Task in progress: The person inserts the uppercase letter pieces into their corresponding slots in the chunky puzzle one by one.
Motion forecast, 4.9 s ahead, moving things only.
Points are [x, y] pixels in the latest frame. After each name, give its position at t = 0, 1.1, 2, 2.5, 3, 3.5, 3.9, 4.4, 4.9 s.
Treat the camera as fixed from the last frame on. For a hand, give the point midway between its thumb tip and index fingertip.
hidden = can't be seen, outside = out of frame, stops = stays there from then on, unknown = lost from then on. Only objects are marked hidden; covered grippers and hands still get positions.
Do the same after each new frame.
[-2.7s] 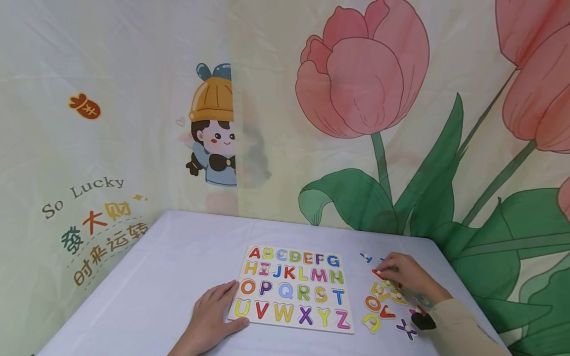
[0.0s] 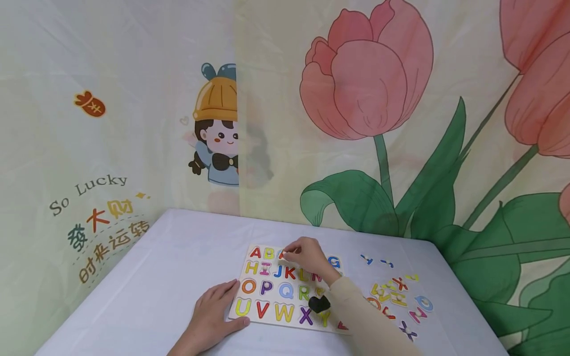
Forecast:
red letter A piece: [282, 255] [255, 253] stops
blue letter T piece: [367, 259] [367, 259] [367, 259] [367, 258] [367, 257] [368, 260] [363, 267] stops
right hand: [281, 256] [252, 252] [286, 249] [354, 253] [367, 258] [366, 260] [364, 266] [361, 268] [360, 270]

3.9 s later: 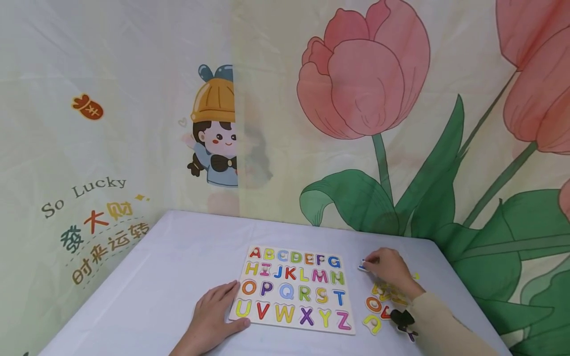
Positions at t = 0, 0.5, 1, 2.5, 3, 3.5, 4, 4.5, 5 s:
blue letter T piece: [363, 267] [363, 270] [362, 270] [358, 265] [359, 265] [358, 265] [358, 272] [347, 285] [339, 294]
right hand: [364, 266] [361, 268] [360, 270] [358, 268] [360, 268] [359, 268] [360, 276] [348, 290] [340, 296]

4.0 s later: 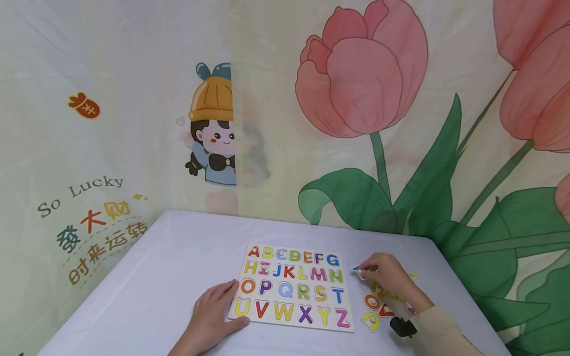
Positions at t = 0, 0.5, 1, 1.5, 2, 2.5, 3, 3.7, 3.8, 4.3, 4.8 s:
blue letter T piece: [356, 270] [345, 283] [338, 293] stops
right hand: [358, 274] [346, 289] [338, 295] [336, 296] [352, 301] [369, 322] [370, 322] [367, 325] stops

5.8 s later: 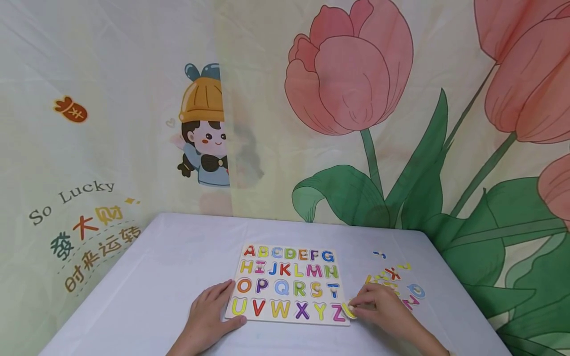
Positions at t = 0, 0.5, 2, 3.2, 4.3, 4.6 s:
yellow letter U piece: [348, 311] [318, 302] [238, 306] stops
right hand: [348, 312] [314, 304] [241, 306] [233, 307] [350, 290] [365, 296]

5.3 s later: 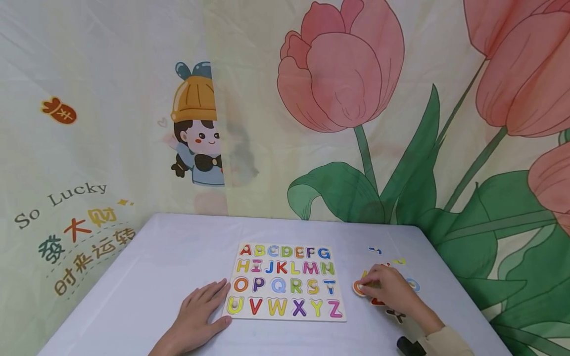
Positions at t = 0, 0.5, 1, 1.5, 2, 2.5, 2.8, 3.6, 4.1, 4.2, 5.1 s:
orange letter O piece: [359, 288] [356, 290] [356, 290] [355, 290] [329, 279] [277, 279] [249, 283] [239, 284] stops
right hand: [357, 291] [353, 293] [352, 293] [352, 293] [325, 281] [272, 280] [247, 283] [235, 284] [243, 282] [254, 281] [368, 278]

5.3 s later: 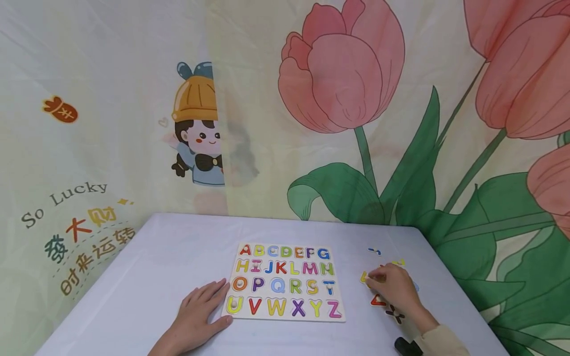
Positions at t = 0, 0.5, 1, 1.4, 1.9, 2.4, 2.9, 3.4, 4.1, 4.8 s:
yellow letter W piece: [366, 278] [361, 277] [313, 290] [278, 303] stops
yellow-green letter piece: [375, 274] [375, 274] [375, 274] [375, 274] [375, 274] [375, 274] [375, 274] [375, 274] [375, 275] [323, 273]
right hand: [367, 282] [360, 281] [311, 293] [278, 306] [269, 309] [269, 309] [316, 281] [377, 270] [374, 275] [321, 278]

